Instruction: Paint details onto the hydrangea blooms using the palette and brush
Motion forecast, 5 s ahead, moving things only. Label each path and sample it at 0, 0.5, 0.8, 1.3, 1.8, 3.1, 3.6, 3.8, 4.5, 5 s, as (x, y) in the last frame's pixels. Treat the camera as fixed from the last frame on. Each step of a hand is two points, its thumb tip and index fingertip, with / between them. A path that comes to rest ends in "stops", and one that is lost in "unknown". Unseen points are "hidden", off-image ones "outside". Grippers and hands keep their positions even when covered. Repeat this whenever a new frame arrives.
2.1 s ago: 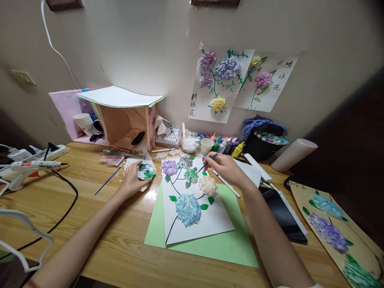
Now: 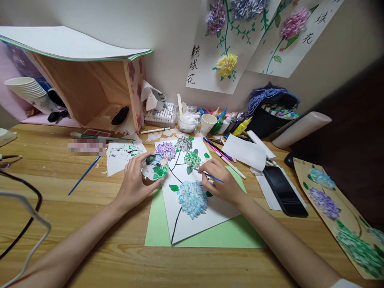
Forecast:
small paint palette: (155, 167) (155, 168) (155, 168) (155, 168) (157, 169) (149, 162) (139, 158) (140, 161) (142, 162) (127, 171)
thin blue paintbrush: (210, 176) (210, 176) (211, 175) (211, 175) (224, 161) (227, 174) (228, 158) (197, 162) (186, 158) (217, 151)
left hand: (162, 176)/(153, 154) (162, 176)/(153, 154) (162, 177)/(153, 154) (162, 177)/(153, 154) (162, 179)/(154, 155) (153, 171)/(141, 149) (145, 166)/(127, 146) (146, 169)/(130, 148) (147, 170)/(132, 150) (133, 178)/(117, 160)
right hand: (204, 174)/(198, 177) (203, 173)/(198, 176) (204, 173)/(199, 176) (204, 172)/(200, 177) (218, 160)/(208, 161) (214, 171)/(204, 170) (220, 153)/(210, 155) (192, 158)/(185, 163) (178, 158)/(174, 165) (209, 149)/(198, 152)

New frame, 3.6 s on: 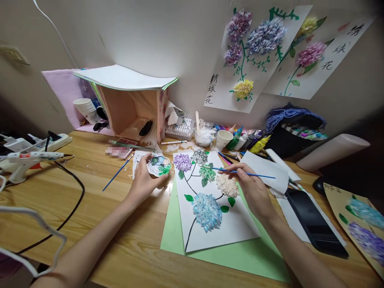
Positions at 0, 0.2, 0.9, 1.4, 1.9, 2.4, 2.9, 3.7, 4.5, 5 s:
small paint palette: (159, 166) (160, 168) (161, 170) (148, 176) (142, 179) stops
thin blue paintbrush: (245, 174) (214, 174) (203, 170) (233, 166) (260, 164) (299, 164) (324, 163) (337, 157) (357, 146) (345, 146)
white sheet with five hydrangea blooms: (209, 197) (209, 197) (209, 197) (209, 197) (209, 197) (211, 198) (202, 203) (186, 202) (198, 176) (200, 170)
left hand: (165, 173)/(152, 154) (165, 176)/(154, 156) (166, 177)/(155, 158) (154, 183)/(142, 165) (149, 190)/(135, 168) (179, 201)/(175, 191) (167, 200)/(167, 198) (165, 169)/(162, 166) (218, 141)/(216, 139) (224, 148)/(224, 144)
right hand: (236, 169)/(226, 170) (209, 170)/(202, 174) (196, 168)/(191, 175) (226, 163)/(215, 165) (255, 160)/(240, 161) (289, 157)/(267, 157) (312, 155)/(285, 154) (329, 149)/(297, 148) (349, 138)/(316, 138) (338, 139)/(310, 139)

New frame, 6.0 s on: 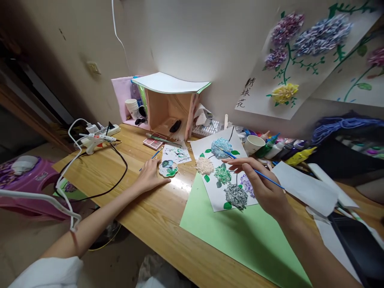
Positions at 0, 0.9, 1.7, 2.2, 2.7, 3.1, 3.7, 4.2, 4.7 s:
small paint palette: (168, 169) (170, 167) (241, 177) (243, 181) (237, 171) stops
thin blue paintbrush: (252, 168) (269, 175) (295, 178) (292, 180) (320, 195) (311, 221) (303, 222) stops
left hand: (170, 179)/(162, 162) (171, 174)/(164, 162) (241, 191)/(235, 166) (243, 192)/(238, 168) (238, 182)/(231, 161) stops
right hand: (244, 166)/(229, 163) (263, 173)/(246, 170) (290, 172)/(270, 178) (284, 174)/(266, 179) (315, 191)/(299, 189) (302, 215)/(294, 216) (291, 214)/(286, 214) (291, 213)/(286, 214) (294, 215)/(289, 218)

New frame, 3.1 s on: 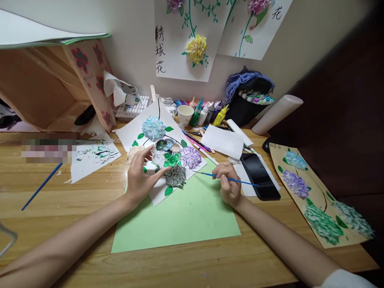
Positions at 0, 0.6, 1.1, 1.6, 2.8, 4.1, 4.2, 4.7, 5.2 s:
thin blue paintbrush: (227, 178) (223, 181) (222, 180) (223, 181) (220, 182) (219, 180) (223, 181) (228, 185) (196, 172)
right hand: (222, 175)/(217, 180) (215, 177)/(212, 181) (215, 177)/(211, 180) (217, 178)/(214, 183) (214, 179)/(209, 183) (215, 178)/(210, 183) (216, 177)/(211, 182) (222, 182)/(214, 181) (193, 171)/(183, 169)

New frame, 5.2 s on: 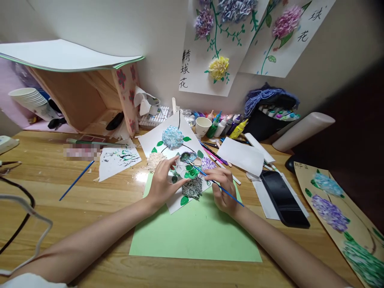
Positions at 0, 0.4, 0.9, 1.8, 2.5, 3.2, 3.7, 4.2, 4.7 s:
thin blue paintbrush: (217, 184) (247, 195) (242, 194) (245, 195) (242, 193) (245, 191) (244, 191) (247, 192) (242, 192)
right hand: (213, 183)/(203, 179) (239, 191)/(231, 190) (237, 189)/(231, 194) (239, 189)/(233, 196) (238, 188)/(231, 194) (241, 187)/(234, 193) (240, 187)/(234, 195) (242, 186)/(235, 194) (237, 187)/(229, 192)

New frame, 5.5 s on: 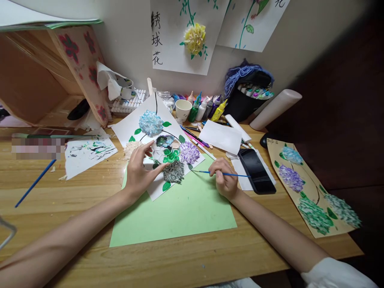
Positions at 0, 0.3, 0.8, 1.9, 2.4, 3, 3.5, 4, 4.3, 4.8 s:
small paint palette: (166, 150) (166, 149) hidden (129, 149) (62, 167) (56, 170) (58, 171) (41, 173) (26, 178) (29, 179)
thin blue paintbrush: (221, 174) (219, 172) (218, 173) (233, 162) (224, 158) (81, 170) (76, 173) (88, 172) (84, 180) (78, 170)
right hand: (217, 170)/(211, 177) (214, 169)/(207, 173) (214, 170)/(209, 176) (229, 159)/(220, 159) (218, 154)/(207, 151) (70, 172)/(68, 173) (67, 179)/(60, 181) (76, 173)/(64, 175) (80, 179)/(72, 178) (71, 190)/(68, 176)

